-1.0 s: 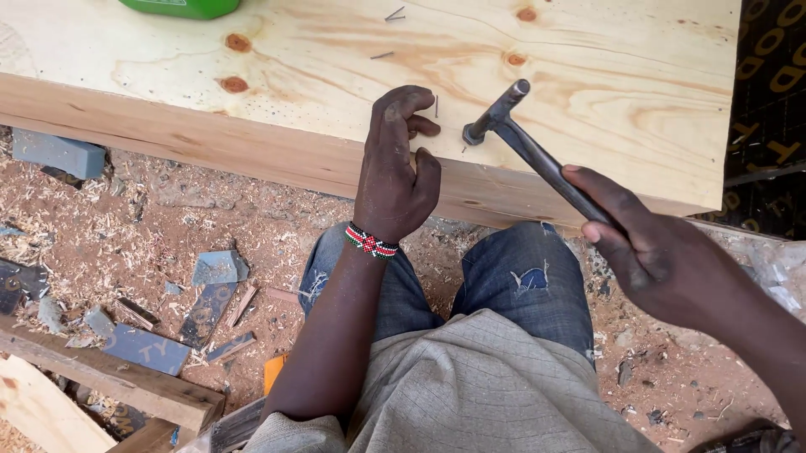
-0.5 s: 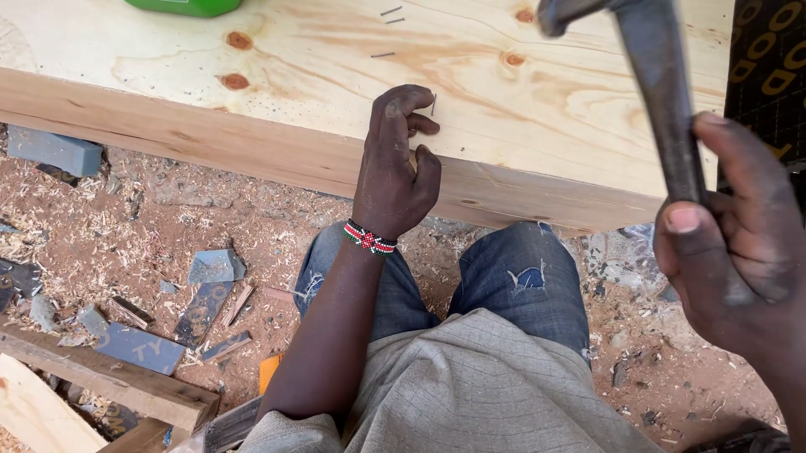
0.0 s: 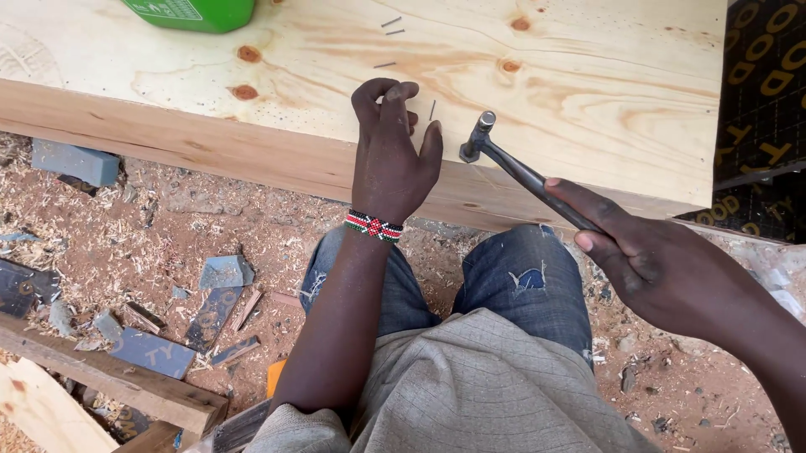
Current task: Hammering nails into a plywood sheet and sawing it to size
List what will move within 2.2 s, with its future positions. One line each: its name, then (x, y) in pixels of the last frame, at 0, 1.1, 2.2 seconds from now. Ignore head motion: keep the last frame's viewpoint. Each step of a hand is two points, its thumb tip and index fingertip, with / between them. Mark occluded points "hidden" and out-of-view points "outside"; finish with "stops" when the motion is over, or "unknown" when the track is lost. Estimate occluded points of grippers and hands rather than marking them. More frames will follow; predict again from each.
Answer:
metal hammer: (529, 180) (559, 220) (428, 147)
left hand: (434, 130)/(421, 99) (345, 126)/(350, 109) (360, 135)/(367, 130)
right hand: (584, 243)/(555, 180) (597, 285)/(584, 226) (476, 195)/(458, 136)

